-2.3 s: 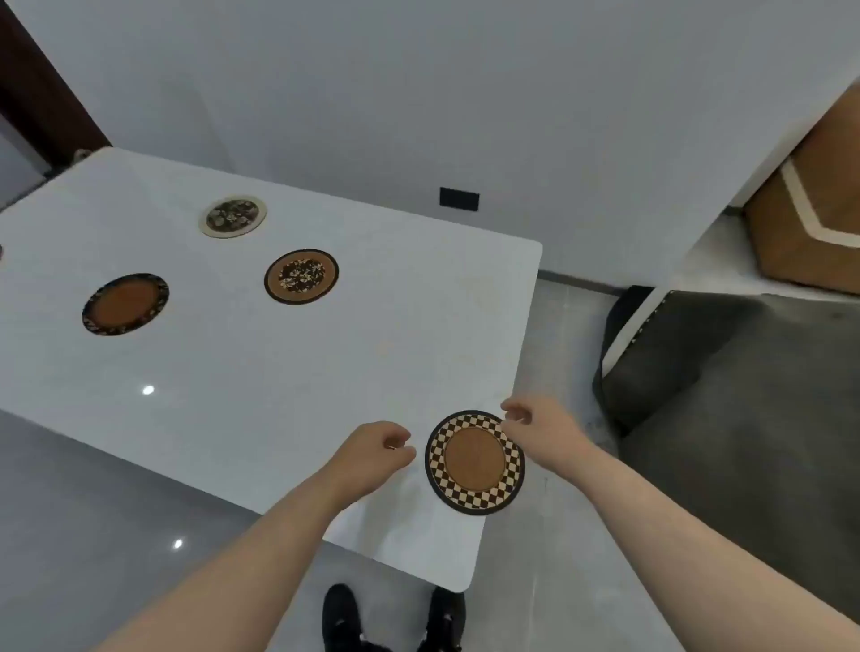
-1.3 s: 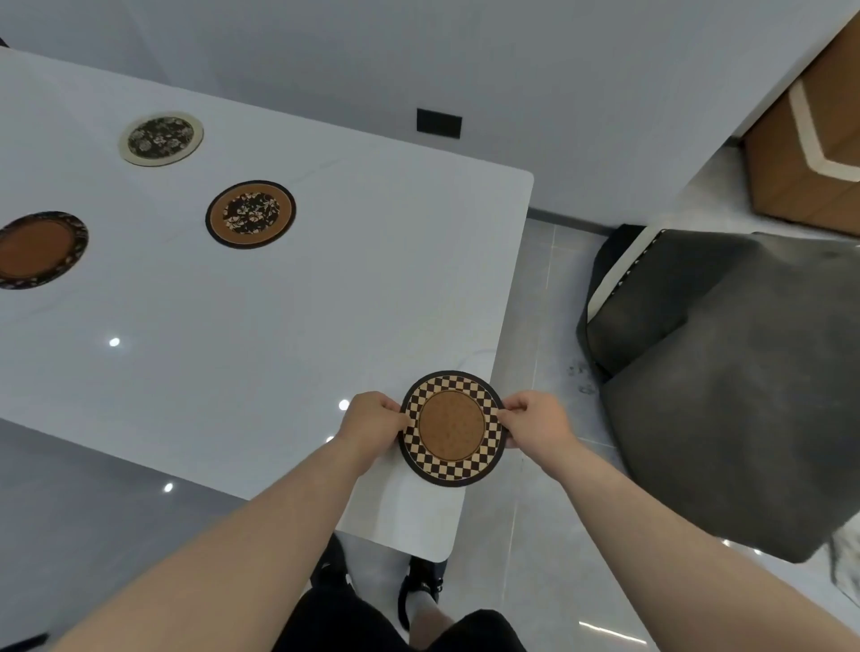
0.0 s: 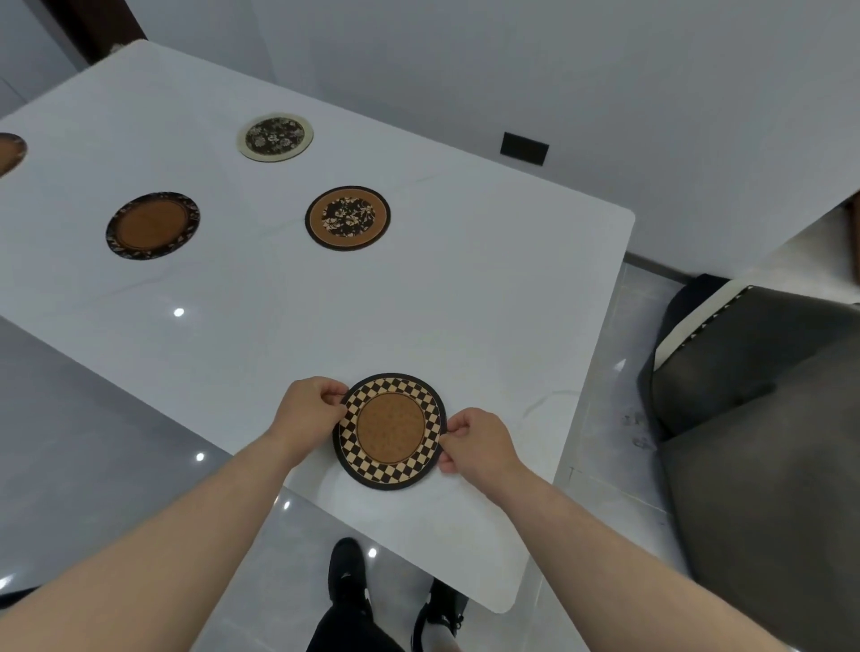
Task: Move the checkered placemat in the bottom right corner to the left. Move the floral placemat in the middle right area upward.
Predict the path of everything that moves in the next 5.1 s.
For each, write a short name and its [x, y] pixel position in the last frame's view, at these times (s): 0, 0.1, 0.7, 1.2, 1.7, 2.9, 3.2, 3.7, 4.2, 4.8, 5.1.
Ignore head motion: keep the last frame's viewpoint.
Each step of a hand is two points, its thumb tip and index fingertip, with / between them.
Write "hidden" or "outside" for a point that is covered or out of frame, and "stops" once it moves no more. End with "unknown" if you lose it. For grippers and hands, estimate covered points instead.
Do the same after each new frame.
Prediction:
checkered round placemat: [390, 430] [388, 431] [372, 419] [368, 413] [366, 409] [359, 398] [366, 396] stops
left hand: [339, 412]/[347, 394] [336, 412]/[345, 394] [321, 398]/[330, 382] [344, 463]/[335, 371] [340, 452]/[325, 362] [319, 398]/[301, 343] [253, 356]/[254, 322] [143, 294]/[163, 258] [195, 242]/[213, 217] [268, 197]/[276, 188] [290, 188]/[295, 185]
right hand: [449, 441]/[445, 435] [447, 441]/[444, 435] [429, 432]/[427, 428] [395, 451]/[417, 379] [385, 440]/[411, 376] [377, 388]/[392, 345] [338, 359]/[350, 340] [267, 303]/[289, 276] [308, 256]/[329, 234] [368, 217]/[381, 208] [368, 204]/[383, 200]

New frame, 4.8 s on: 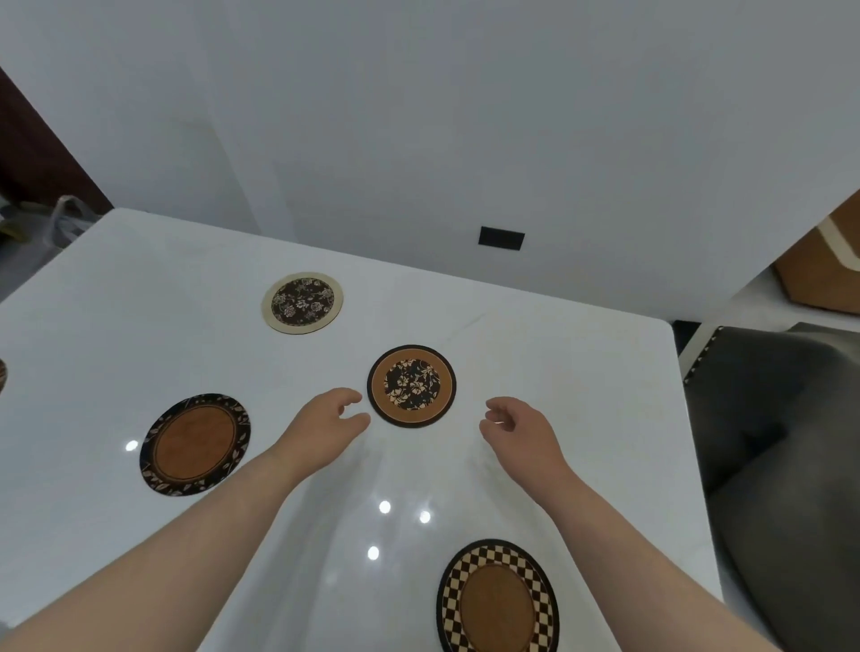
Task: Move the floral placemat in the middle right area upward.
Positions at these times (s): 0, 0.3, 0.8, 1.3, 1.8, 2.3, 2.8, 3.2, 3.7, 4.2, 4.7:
orange placemat with black floral center: [411, 386] [411, 386] [413, 387] [429, 388] [504, 359] [516, 361] [521, 365] stops
left hand: [366, 416]/[359, 394] [373, 389]/[366, 376] [366, 380]/[367, 385] [393, 372]/[400, 367] [467, 349]/[466, 343] [480, 350]/[483, 344] [500, 372]/[484, 336] [497, 392]/[486, 343] [498, 389]/[489, 353] [499, 391]/[489, 351] [498, 388]/[489, 344]
right hand: [485, 423]/[486, 402] [464, 394]/[469, 380] [453, 393]/[464, 394] [464, 386]/[464, 379] [544, 360]/[544, 354] [553, 364]/[557, 359] [550, 373]/[568, 358] [536, 399]/[559, 359] [538, 404]/[559, 366] stops

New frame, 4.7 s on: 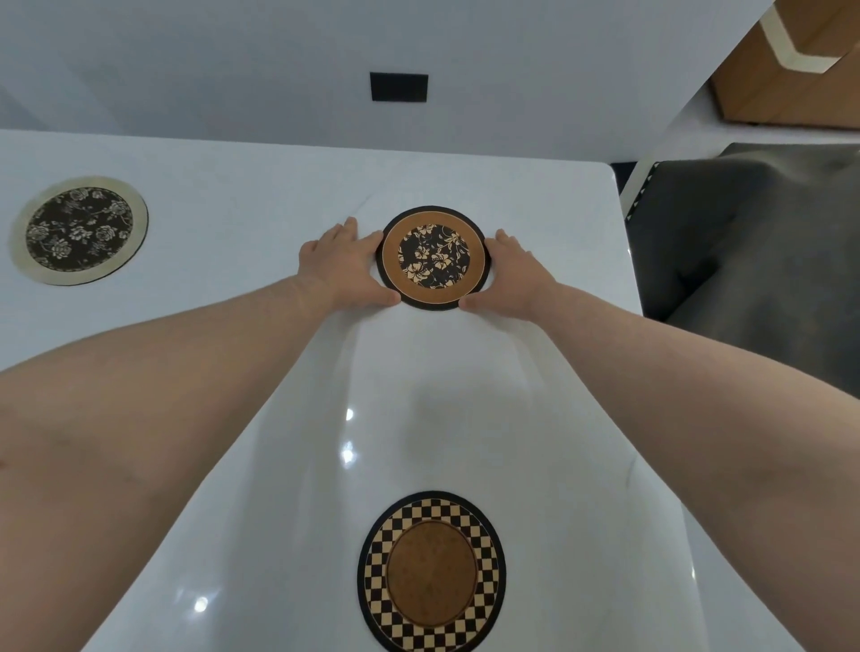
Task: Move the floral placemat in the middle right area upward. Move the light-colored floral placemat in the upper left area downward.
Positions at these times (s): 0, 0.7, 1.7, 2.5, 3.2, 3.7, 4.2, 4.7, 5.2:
left hand: [401, 297]/[383, 238] [407, 294]/[385, 230] [390, 320]/[363, 275] outside/[375, 525] [394, 640]/[372, 512] outside/[259, 565] outside outside outside
right hand: [455, 304]/[473, 249] [455, 301]/[476, 249] [457, 320]/[479, 254] [471, 593]/[480, 525] [474, 638]/[488, 529] [469, 629]/[468, 555] outside/[271, 592] outside outside

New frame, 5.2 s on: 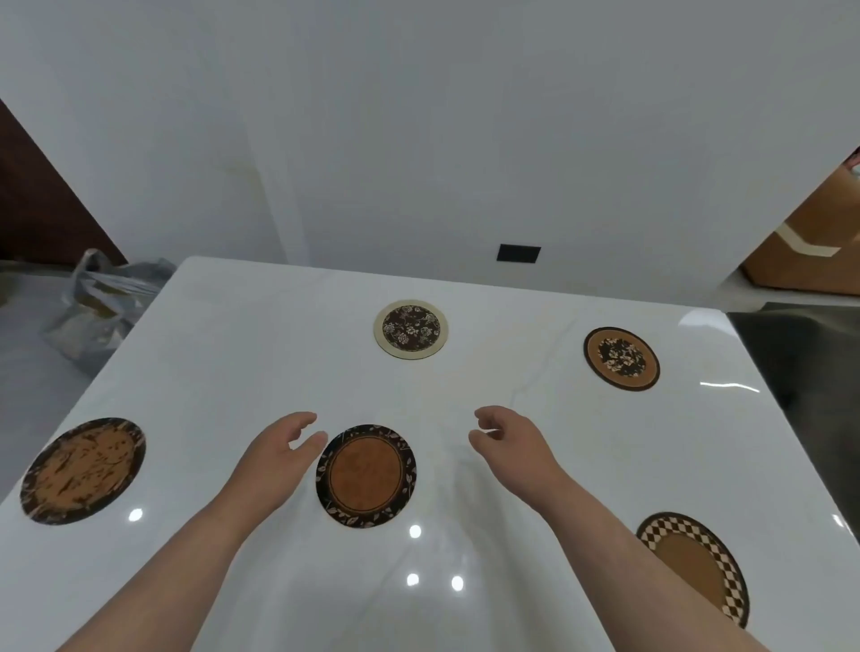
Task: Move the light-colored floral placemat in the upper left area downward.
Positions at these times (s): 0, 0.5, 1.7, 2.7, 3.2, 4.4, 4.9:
cream-rimmed floral placemat: [410, 328] [410, 328] [416, 335] [437, 344] [430, 341] stops
left hand: [323, 431]/[319, 411] [376, 348]/[361, 339] [382, 335]/[385, 325] [400, 342]/[401, 329] [395, 334]/[397, 323] [412, 355]/[401, 322] [412, 355]/[400, 321]
right hand: [473, 430]/[475, 409] [466, 358]/[471, 347] [444, 337]/[445, 339] [477, 347]/[470, 341] [473, 343]/[464, 338] [445, 363]/[458, 335] [448, 358]/[462, 329]

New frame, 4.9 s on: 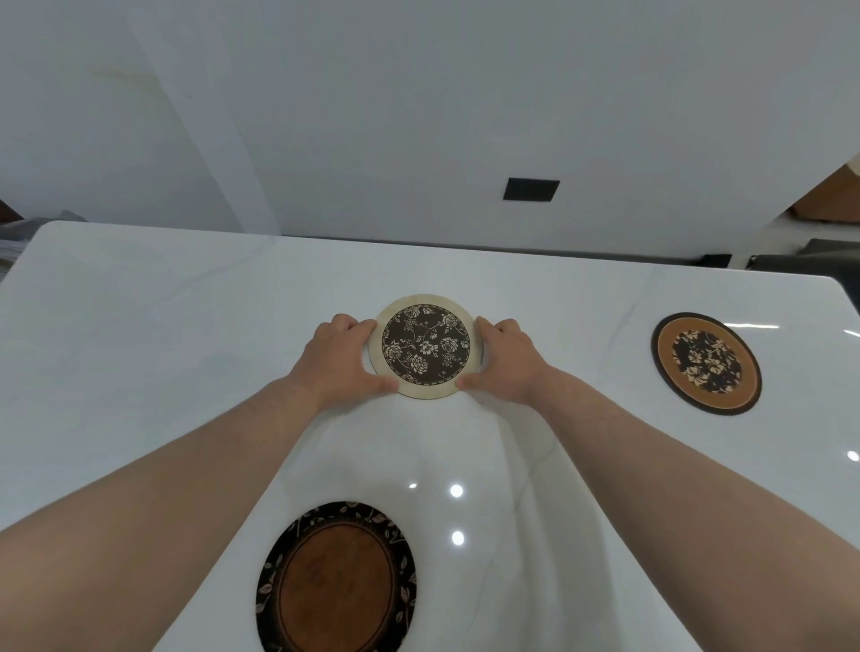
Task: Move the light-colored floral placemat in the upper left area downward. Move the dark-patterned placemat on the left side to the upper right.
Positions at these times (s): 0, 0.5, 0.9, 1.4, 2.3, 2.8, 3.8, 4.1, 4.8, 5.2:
dark-rimmed branch-patterned brown placemat: hidden outside outside outside outside outside outside outside outside [42, 378]
left hand: [400, 383]/[380, 323] [325, 447]/[317, 421] [240, 585]/[251, 545] outside outside outside outside outside outside outside
right hand: [456, 381]/[473, 329] [423, 469]/[424, 436] [394, 558]/[396, 520] outside outside/[14, 641] outside outside outside [5, 446]/[20, 419] [96, 367]/[88, 363]

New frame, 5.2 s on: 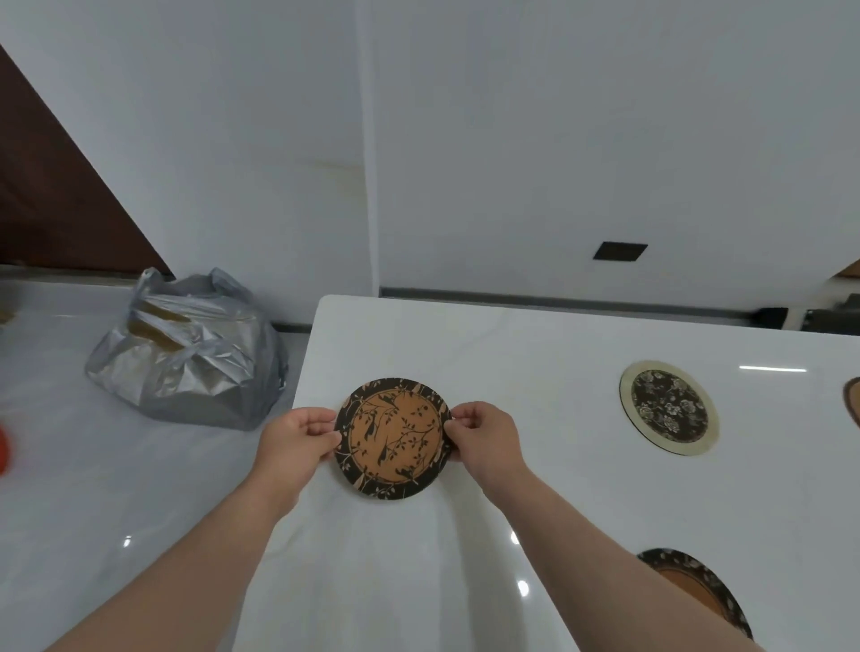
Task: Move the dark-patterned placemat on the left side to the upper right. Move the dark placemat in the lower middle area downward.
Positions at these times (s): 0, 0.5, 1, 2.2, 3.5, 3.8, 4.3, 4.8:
dark-rimmed branch-patterned brown placemat: [392, 437] [383, 388] [396, 375] [409, 383] stops
left hand: [336, 440]/[335, 421] [332, 388]/[331, 373] [349, 367]/[349, 356] [380, 418]/[367, 343] [387, 405]/[373, 338] [384, 410]/[374, 342] [391, 456]/[364, 402] [445, 554]/[418, 488]
right hand: [454, 428]/[448, 425] [435, 379]/[431, 372] [447, 369]/[444, 365] [433, 420]/[455, 355] [433, 405]/[453, 346] [434, 406]/[451, 350] [477, 460]/[484, 425] [574, 564]/[570, 524]

